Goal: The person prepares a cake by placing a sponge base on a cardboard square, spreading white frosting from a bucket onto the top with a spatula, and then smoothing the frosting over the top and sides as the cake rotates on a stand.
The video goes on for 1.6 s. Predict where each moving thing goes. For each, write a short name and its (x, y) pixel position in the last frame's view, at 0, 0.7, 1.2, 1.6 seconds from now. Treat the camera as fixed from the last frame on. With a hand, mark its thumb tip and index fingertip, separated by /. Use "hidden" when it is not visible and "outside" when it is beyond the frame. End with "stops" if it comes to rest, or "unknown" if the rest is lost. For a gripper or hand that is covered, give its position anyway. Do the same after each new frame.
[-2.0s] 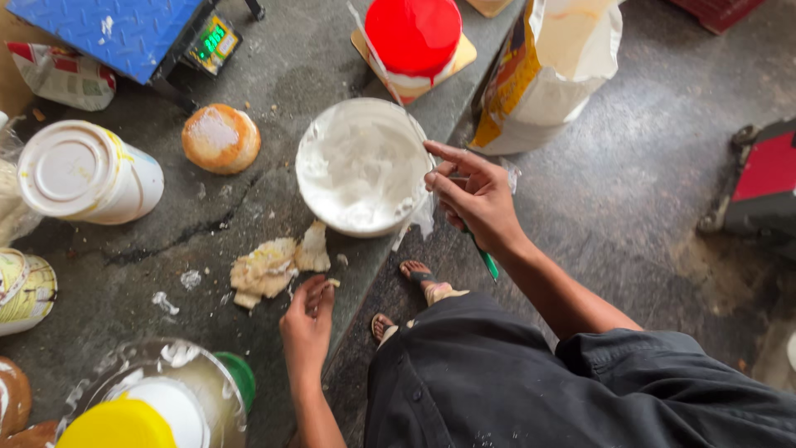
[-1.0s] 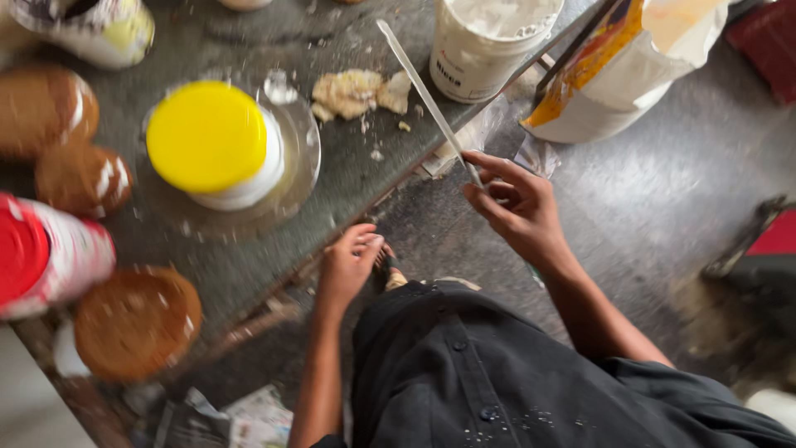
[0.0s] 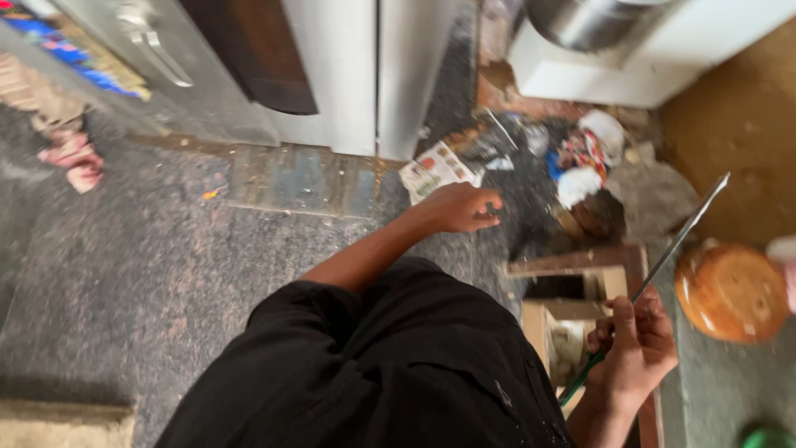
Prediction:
long metal spatula with green handle: (644, 287) (569, 172) (651, 302) (650, 295)
left hand: (494, 224)/(494, 209) (428, 87)/(435, 45) (587, 121)/(617, 91) (671, 121)/(696, 108)
right hand: (622, 300)/(638, 285) (555, 201)/(584, 189) (628, 300)/(656, 305) (625, 294)/(649, 300)

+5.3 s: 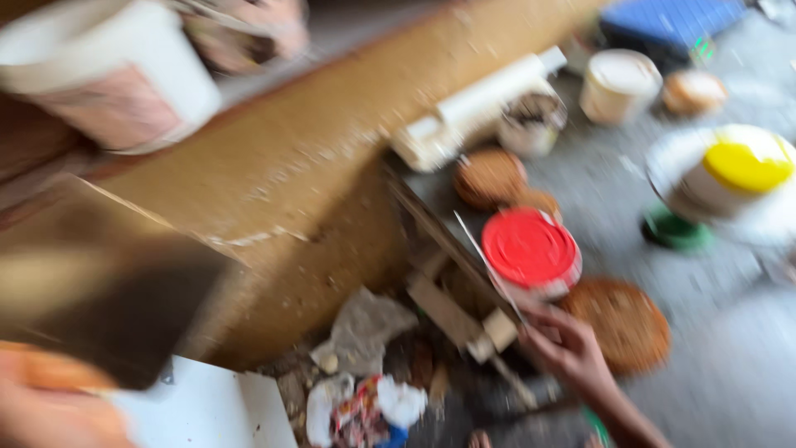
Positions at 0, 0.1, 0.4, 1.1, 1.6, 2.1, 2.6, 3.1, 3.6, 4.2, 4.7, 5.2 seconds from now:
long metal spatula with green handle: (520, 317) (565, 312) outside outside outside outside outside outside outside outside outside outside
gold cardboard square: hidden (321, 323) (566, 386) outside outside outside outside outside outside (788, 272) (779, 312) (764, 324)
white frosted cake with yellow top: (740, 168) (740, 168) (740, 168) (740, 168) (740, 168) (740, 168) (740, 168) (740, 168) (740, 168) (784, 197) (741, 300) (746, 319)
right hand: (532, 334)/(528, 314) (576, 336)/(573, 315) outside outside outside outside outside outside outside outside outside outside

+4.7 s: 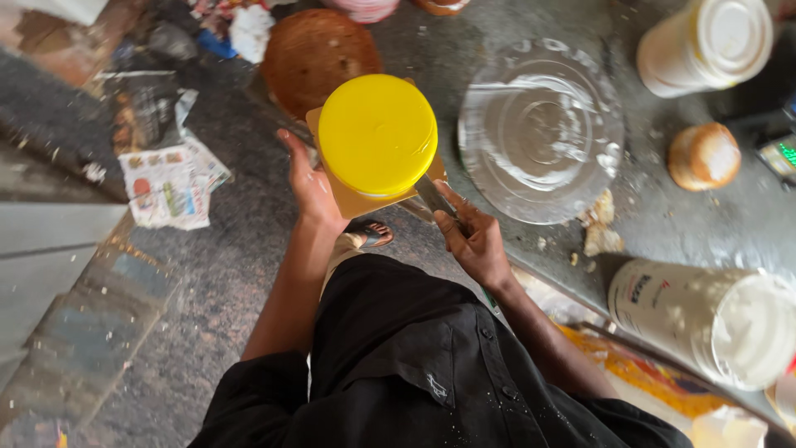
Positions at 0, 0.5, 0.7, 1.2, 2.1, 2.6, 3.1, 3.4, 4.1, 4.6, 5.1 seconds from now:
long metal spatula with green handle: (442, 209) (428, 208) (432, 212) (449, 226) (520, 326) outside outside outside outside outside outside
gold cardboard square: (373, 159) (365, 161) (374, 165) (381, 163) (389, 189) (446, 228) (582, 303) (619, 276) (771, 199) (708, 213) (683, 216)
white frosted cake with yellow top: (378, 137) (359, 144) (375, 145) (393, 139) (423, 182) (475, 225) (657, 318) (689, 287) outside (744, 212) (709, 216)
left hand: (282, 139)/(347, 120) (259, 153)/(324, 130) (274, 146)/(328, 125) (300, 122)/(344, 111) (382, 116)/(442, 148) (519, 177)/(553, 224) (774, 338)/(771, 362) outside outside outside outside/(790, 209)
right hand: (437, 219)/(442, 183) (430, 214)/(443, 176) (437, 216)/(450, 184) (449, 224)/(464, 203) (523, 336)/(516, 319) outside outside outside outside outside outside

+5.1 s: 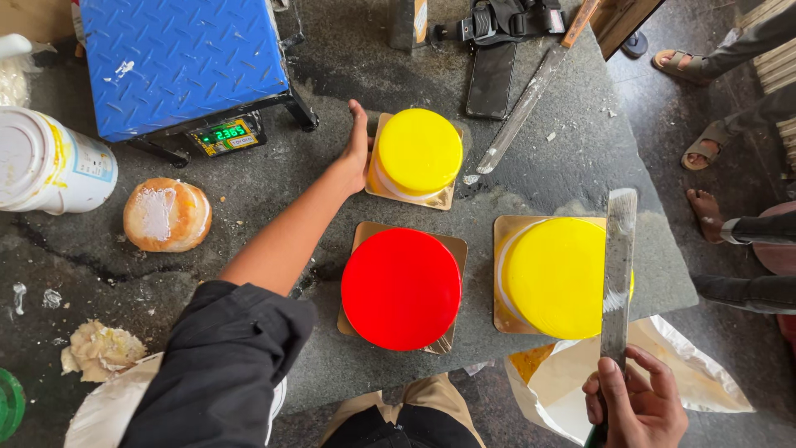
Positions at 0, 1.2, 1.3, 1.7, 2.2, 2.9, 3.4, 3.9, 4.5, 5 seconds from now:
long metal spatula with green handle: (613, 342) (466, 416) (420, 437) outside outside outside outside (345, 433) outside outside
gold cardboard square: (412, 164) (334, 277) stops
white frosted cake with yellow top: (418, 153) (338, 275) stops
small golden sponge cake with white patch: (167, 215) (167, 215) (167, 215) (167, 215) (167, 215) (176, 184) (135, 201) outside outside outside
left hand: (352, 101)/(390, 136) outside/(35, 324) outside/(6, 371) (65, 328)/(96, 301) (119, 216)/(115, 213) (116, 194)/(133, 195) (76, 222)/(96, 200) outside outside outside
right hand: (607, 364)/(619, 350) outside/(484, 430) outside/(438, 439) outside outside outside outside outside outside outside

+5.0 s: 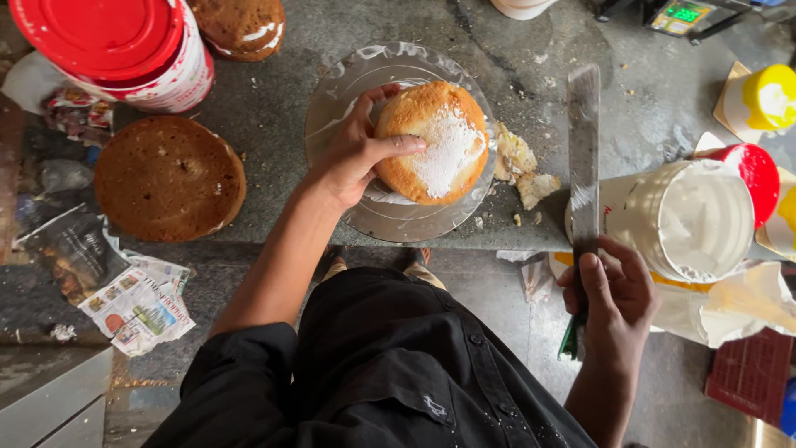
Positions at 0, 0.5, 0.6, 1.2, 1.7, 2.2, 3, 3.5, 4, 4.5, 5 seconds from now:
long metal spatula with green handle: (585, 214) (613, 223) (611, 221) (584, 223) (585, 224) (571, 245) (497, 192) (495, 206) (513, 215) (552, 192) (532, 160)
small golden sponge cake with white patch: (432, 142) (418, 157) (416, 162) (414, 167) (408, 171) (434, 178) (382, 166) (388, 181) (428, 174) (434, 167) (434, 167)
metal cake turntable with green base: (400, 142) (400, 142) (400, 142) (400, 142) (400, 142) (400, 142) (371, 170) (380, 178) (416, 176) (430, 177) (430, 177)
left hand: (419, 147)/(398, 88) (417, 159)/(388, 67) (424, 191)/(405, 90) (424, 212)/(435, 111) (402, 207)/(431, 127) (436, 152)/(426, 101) (269, 151)/(278, 148) (357, 257)/(374, 244) (351, 236)/(350, 219) (417, 261)/(410, 240) (498, 263)/(489, 239)
right hand: (593, 257)/(593, 240) (626, 267)/(625, 252) (627, 267)/(626, 252) (607, 265)/(605, 247) (610, 267)/(606, 249) (593, 281)/(588, 262) (500, 205)/(494, 181) (513, 228)/(506, 200) (535, 240)/(528, 212) (571, 241)/(579, 214) (529, 200)/(552, 171)

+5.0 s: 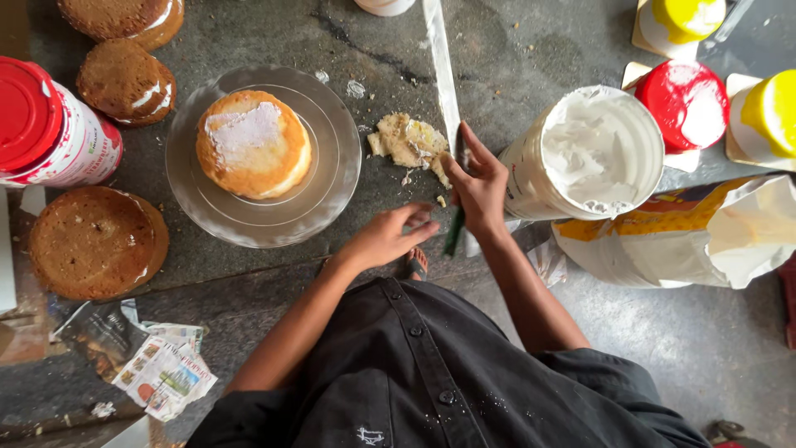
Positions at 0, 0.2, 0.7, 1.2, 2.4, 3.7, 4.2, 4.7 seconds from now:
long metal spatula with green handle: (451, 124) (451, 108) (446, 103) (419, 126) hidden (460, 104) stops
small golden sponge cake with white patch: (252, 143) (252, 143) (252, 143) (252, 143) (252, 143) (291, 107) (283, 83) (285, 84)
left hand: (433, 229)/(427, 210) (430, 187)/(439, 187) (410, 181)/(404, 203) (386, 212)/(390, 224) (310, 135)/(253, 112) (301, 98)/(245, 86) (290, 82)/(240, 74) (275, 57)/(228, 47)
right hand: (448, 161)/(466, 128) (448, 125)/(438, 112) (484, 41)/(469, 42) (501, 100)/(496, 91) (419, 54)/outside (317, 43)/(314, 2) (289, 43)/outside (310, 21)/outside

